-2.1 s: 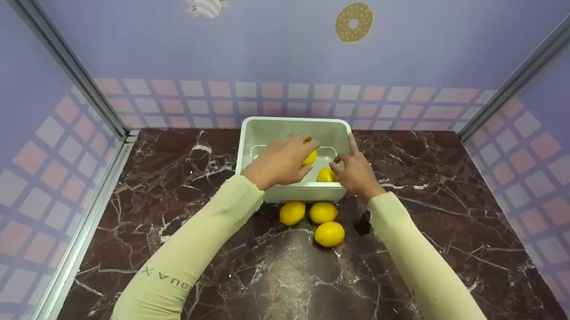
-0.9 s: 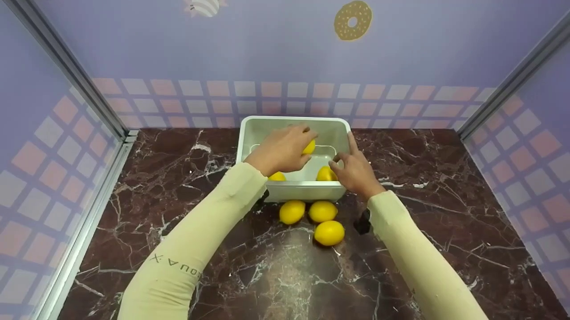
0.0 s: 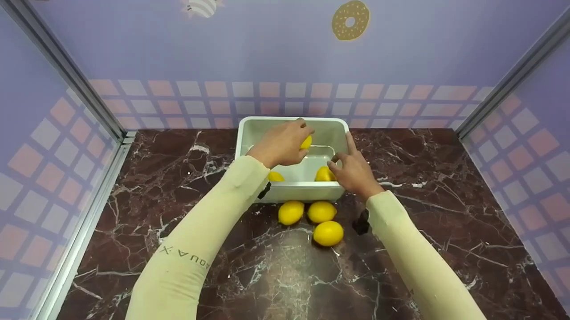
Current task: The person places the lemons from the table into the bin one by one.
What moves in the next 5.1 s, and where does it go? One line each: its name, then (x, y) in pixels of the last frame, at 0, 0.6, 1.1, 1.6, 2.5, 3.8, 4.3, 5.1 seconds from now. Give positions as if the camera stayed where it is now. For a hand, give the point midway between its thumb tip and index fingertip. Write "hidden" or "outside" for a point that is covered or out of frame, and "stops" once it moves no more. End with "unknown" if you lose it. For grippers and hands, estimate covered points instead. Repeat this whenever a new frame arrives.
yellow lemon: (301, 141) (301, 139) (302, 138) (301, 138) (303, 137) (318, 164) stops

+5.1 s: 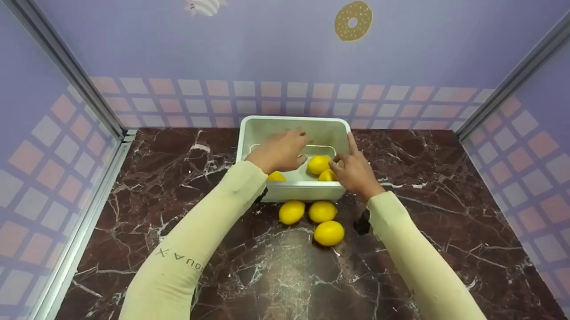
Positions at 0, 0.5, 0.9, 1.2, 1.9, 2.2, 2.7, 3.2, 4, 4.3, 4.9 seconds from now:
left hand: (306, 147) (308, 150) (310, 151) (311, 154) (313, 160) (312, 163) (312, 168) (311, 172) (311, 178) (311, 179) (310, 184)

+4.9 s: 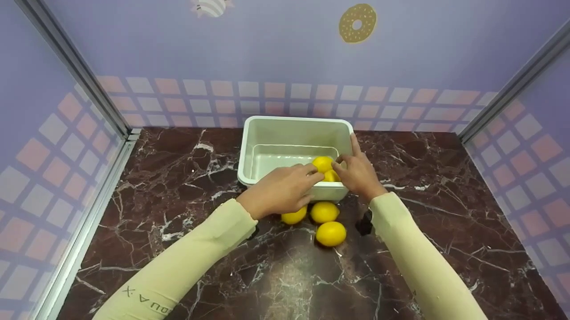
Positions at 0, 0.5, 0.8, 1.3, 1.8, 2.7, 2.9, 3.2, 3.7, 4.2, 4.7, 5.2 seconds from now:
left hand: (313, 185) (315, 190) (314, 192) (312, 196) (311, 198) (310, 201) stops

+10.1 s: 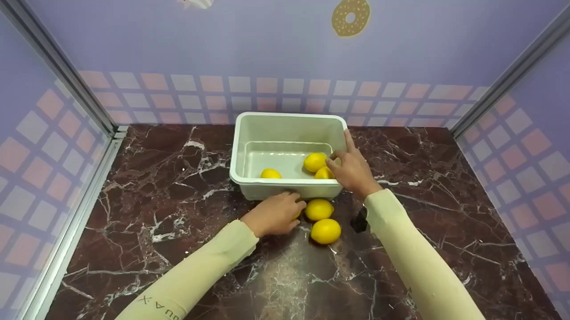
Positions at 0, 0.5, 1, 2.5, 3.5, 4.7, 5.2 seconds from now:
yellow lemon: (289, 212) (290, 226) (290, 227) (291, 222) (294, 218) (296, 213) (296, 208)
left hand: (297, 210) (294, 224) (294, 226) (295, 220) (296, 217) (297, 212) (297, 208)

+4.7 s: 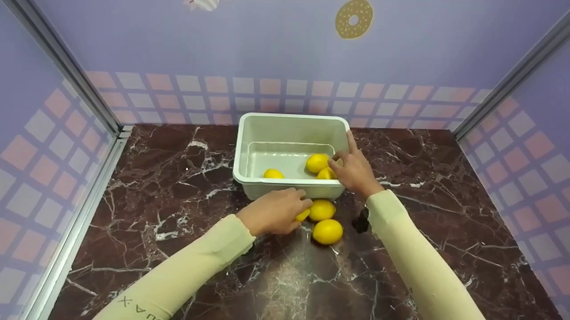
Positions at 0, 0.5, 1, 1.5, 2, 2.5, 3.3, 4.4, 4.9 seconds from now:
yellow lemon: (298, 212) (299, 208) (300, 205) (301, 202) (303, 200) (303, 197) (303, 189) (303, 176) (302, 170)
left hand: (299, 212) (300, 208) (301, 204) (302, 202) (303, 199) (306, 195) (304, 187) (304, 176) (304, 170)

